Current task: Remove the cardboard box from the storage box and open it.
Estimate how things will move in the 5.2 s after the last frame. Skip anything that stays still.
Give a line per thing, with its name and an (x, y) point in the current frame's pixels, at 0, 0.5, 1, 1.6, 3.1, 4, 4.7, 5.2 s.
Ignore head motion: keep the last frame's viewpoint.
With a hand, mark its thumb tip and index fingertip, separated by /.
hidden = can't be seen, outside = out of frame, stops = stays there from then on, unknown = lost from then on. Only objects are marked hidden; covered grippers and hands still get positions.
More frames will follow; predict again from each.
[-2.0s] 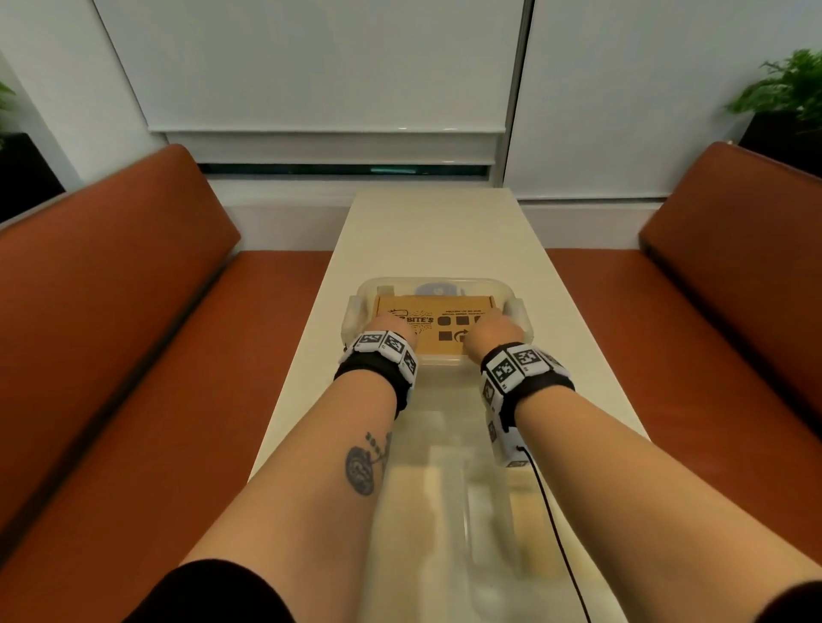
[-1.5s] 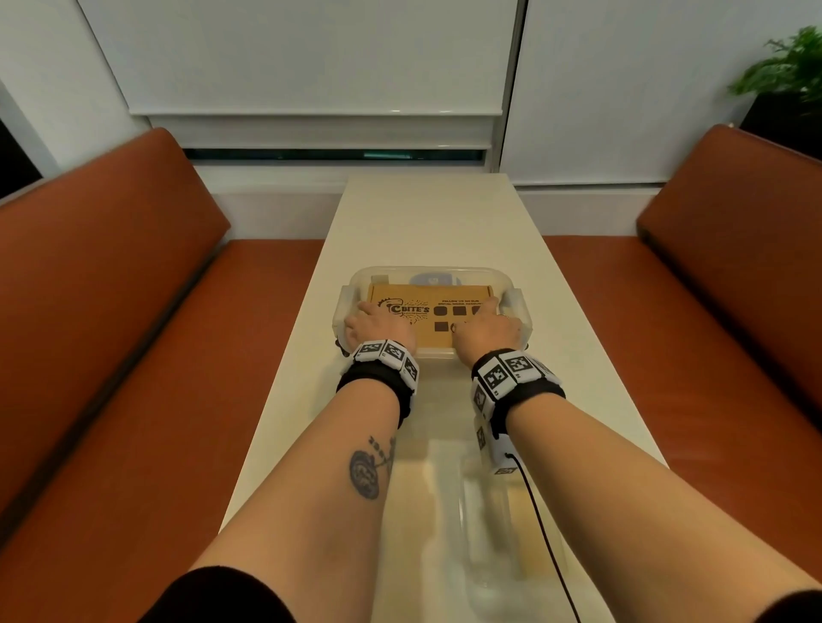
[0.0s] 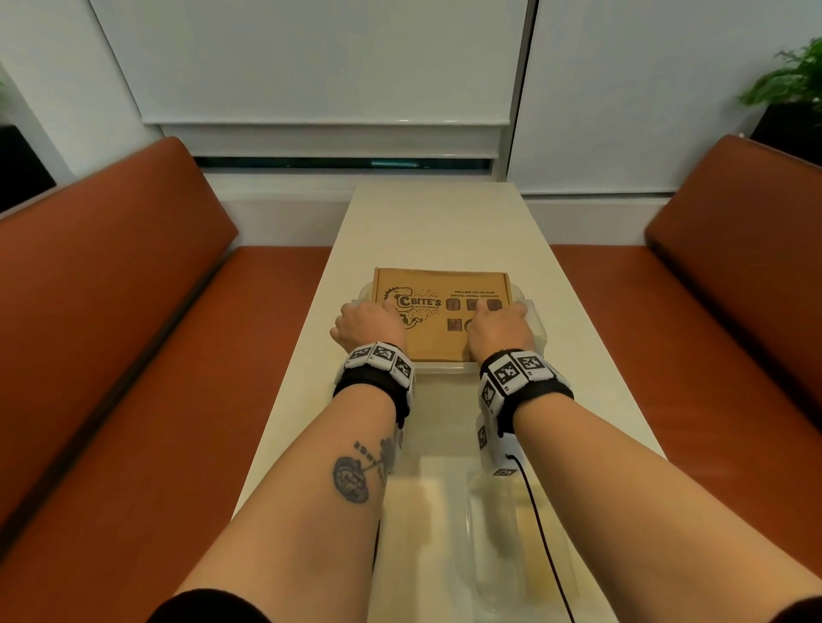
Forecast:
brown cardboard box: (441, 315) (444, 298) (432, 291) (371, 433) (353, 544) (362, 517) (364, 519) (361, 524)
left hand: (385, 297)/(365, 314) (378, 275)/(369, 283) (358, 262)/(351, 265) (283, 410)/(278, 409) (245, 464)/(258, 492) (269, 522)/(284, 523) (268, 525)/(281, 529) (272, 512)/(267, 498)
right hand: (485, 302)/(511, 314) (496, 287)/(518, 292) (491, 274)/(516, 276) (438, 409)/(474, 401) (337, 598)/(339, 519) (396, 365)/(380, 349) (400, 353)/(385, 342) (436, 431)/(446, 410)

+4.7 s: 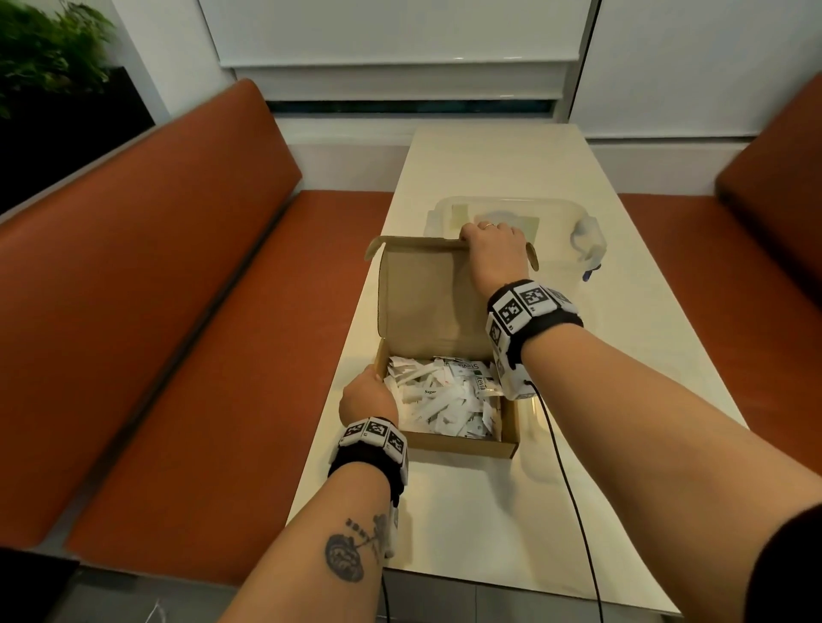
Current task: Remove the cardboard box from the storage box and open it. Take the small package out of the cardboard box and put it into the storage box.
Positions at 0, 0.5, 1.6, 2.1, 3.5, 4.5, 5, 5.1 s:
bunch of white sachets: hidden hidden hidden hidden hidden (457, 341) (415, 347) (413, 348)
left hand: (368, 374)/(375, 381) (374, 361)/(367, 353) (376, 278)/(376, 305) (377, 285)/(373, 311) (426, 353)/(405, 356) (429, 323)/(432, 369) (424, 348)/(440, 358) (422, 352)/(438, 360)
right hand: (482, 239)/(467, 233) (513, 294)/(521, 281) (539, 314)/(531, 297) (533, 311)/(530, 308) (457, 411)/(458, 398) (463, 348)/(466, 359) (457, 429)/(454, 391) (455, 427)/(453, 393)

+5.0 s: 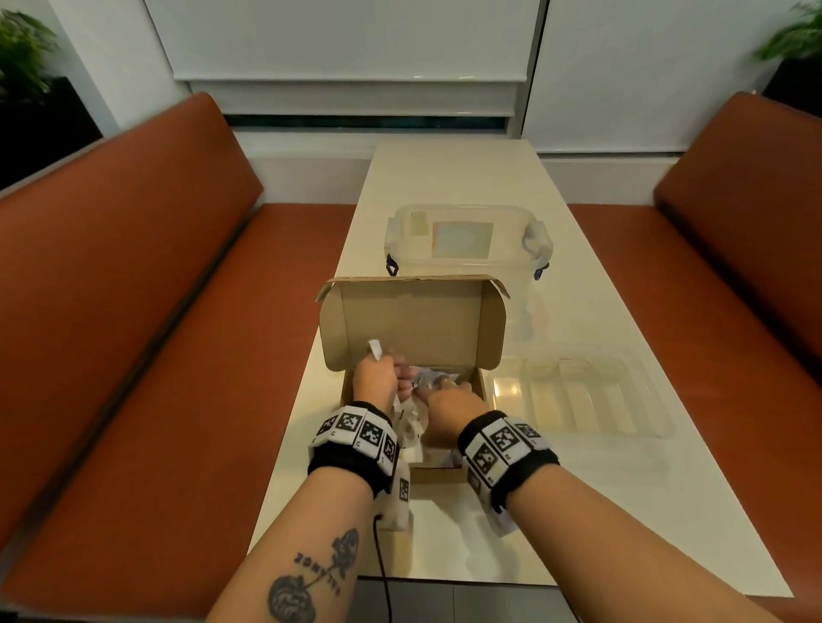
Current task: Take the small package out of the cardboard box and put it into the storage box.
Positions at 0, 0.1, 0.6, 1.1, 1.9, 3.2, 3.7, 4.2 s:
bunch of white sachets: (379, 353) (378, 355) (366, 364) (405, 365) (398, 380) (427, 378) (430, 388) (462, 389)
left hand: (388, 354)/(403, 363) (386, 358)/(402, 365) (377, 364)/(391, 374) (392, 336)/(417, 346) (394, 360)/(385, 359) (440, 336)/(457, 353) (435, 362)/(432, 369) (463, 364)/(459, 372)
right hand: (423, 432)/(419, 395) (421, 430)/(418, 397) (438, 380)/(429, 374) (414, 348)/(409, 324) (429, 405)/(432, 393) (441, 346)/(433, 336) (454, 353)/(443, 349) (546, 368)/(531, 369)

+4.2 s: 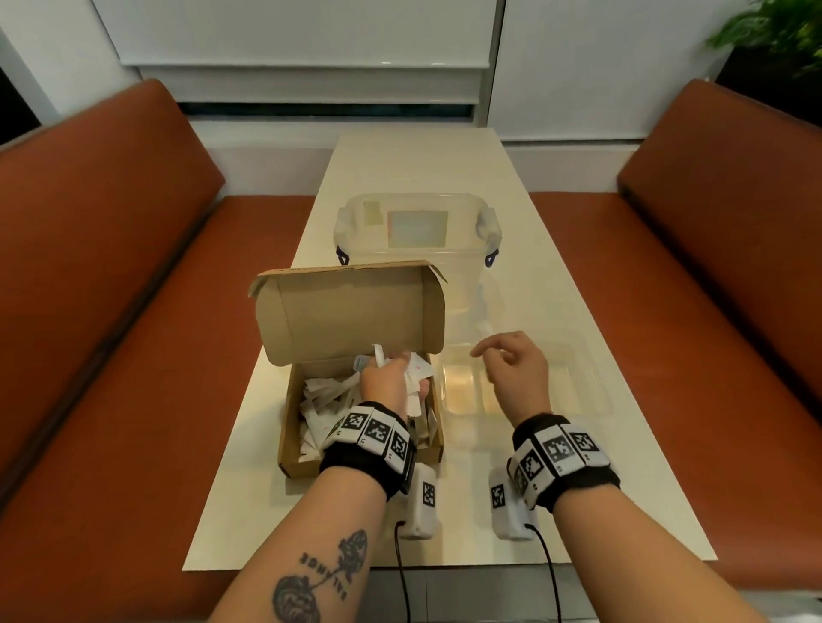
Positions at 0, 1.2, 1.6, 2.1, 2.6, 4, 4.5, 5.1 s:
bunch of white sachets: (410, 378) (446, 379) (439, 379) (412, 375) (413, 380) stops
narrow white stick sachet: hidden (619, 352) (503, 361) (460, 385) (457, 389) (464, 376) stops
left hand: (411, 352)/(407, 361) (438, 356)/(436, 361) (431, 354)/(435, 363) (401, 352)/(399, 356) (403, 356)/(399, 362) (419, 356)/(421, 363) (419, 353)/(417, 362) (416, 353)/(414, 362)
right hand: (488, 353)/(472, 355) (605, 355)/(615, 371) (512, 343)/(493, 333) (472, 376)/(459, 370) (468, 383)/(458, 375) (531, 329)/(526, 323) (549, 336)/(533, 337) (540, 346)/(537, 347)

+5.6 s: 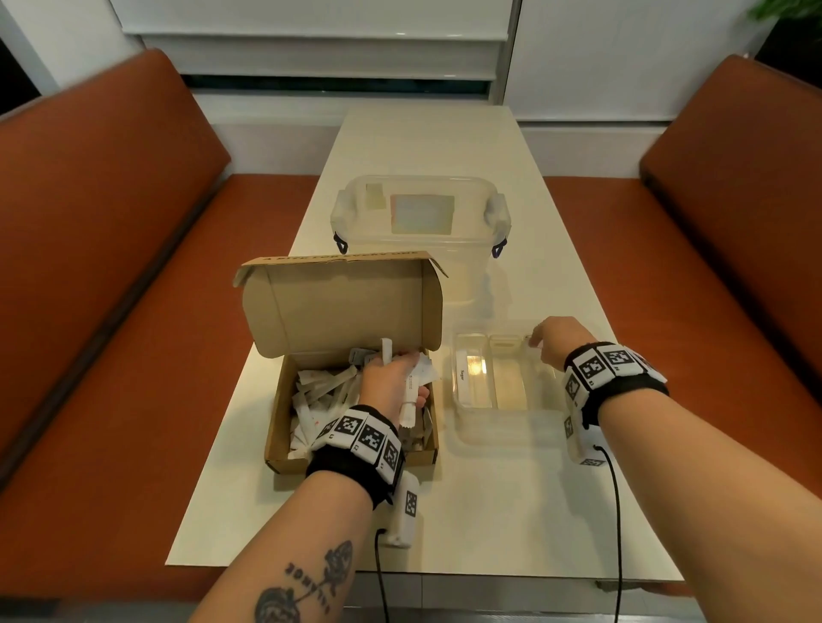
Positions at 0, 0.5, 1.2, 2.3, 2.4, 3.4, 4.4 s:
bunch of white sachets: (414, 380) (416, 378) (433, 391) (460, 408) (460, 409) (470, 400) (466, 415)
small white sachet: hidden hidden hidden hidden hidden (550, 344) (526, 356)
left hand: (416, 350)/(407, 359) (418, 350)/(412, 358) (452, 367)/(449, 373) (480, 394)/(474, 394) (479, 394)/(474, 396) (490, 384)/(486, 382) (487, 407)/(483, 407)
right hand: (551, 348)/(539, 341) (548, 372)/(547, 377) (546, 388)/(546, 362) (537, 394)/(526, 368) (539, 406)/(528, 376) (553, 343)/(551, 341) (533, 341)/(534, 338)

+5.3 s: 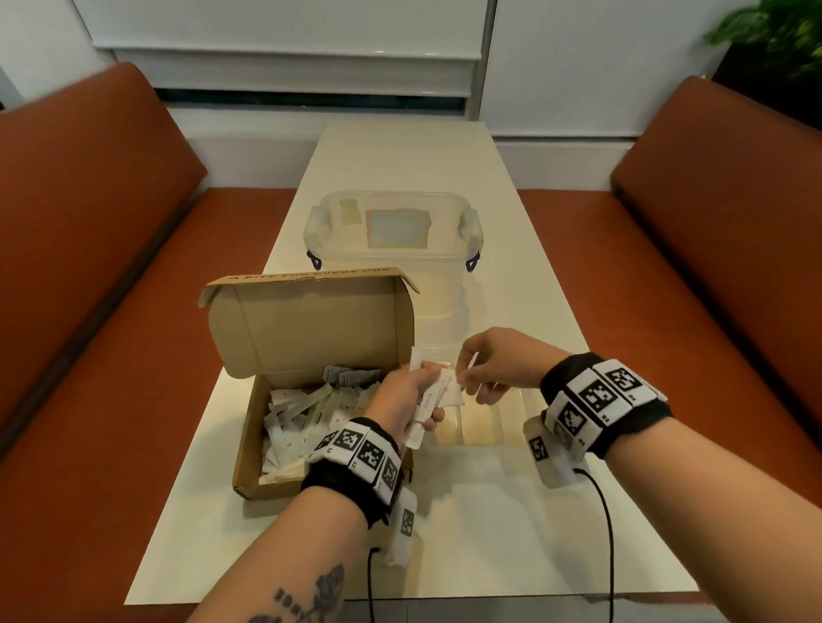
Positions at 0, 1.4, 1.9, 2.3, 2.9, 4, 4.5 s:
small white sachet: (470, 365) (484, 372) (505, 374) (504, 373) hidden (505, 372) hidden
small white sachet: hidden (466, 382) (461, 393) (462, 395) (463, 399) stops
left hand: (440, 369)/(447, 375) (456, 372)/(456, 370) (445, 385)/(447, 384) (448, 389)/(452, 388) (449, 389)/(451, 389) stops
right hand: (457, 378)/(458, 375) (490, 363)/(501, 359) (515, 361)/(508, 362) (522, 358)/(514, 361) (519, 380)/(508, 375) (529, 353)/(516, 359) (462, 398)/(470, 382)

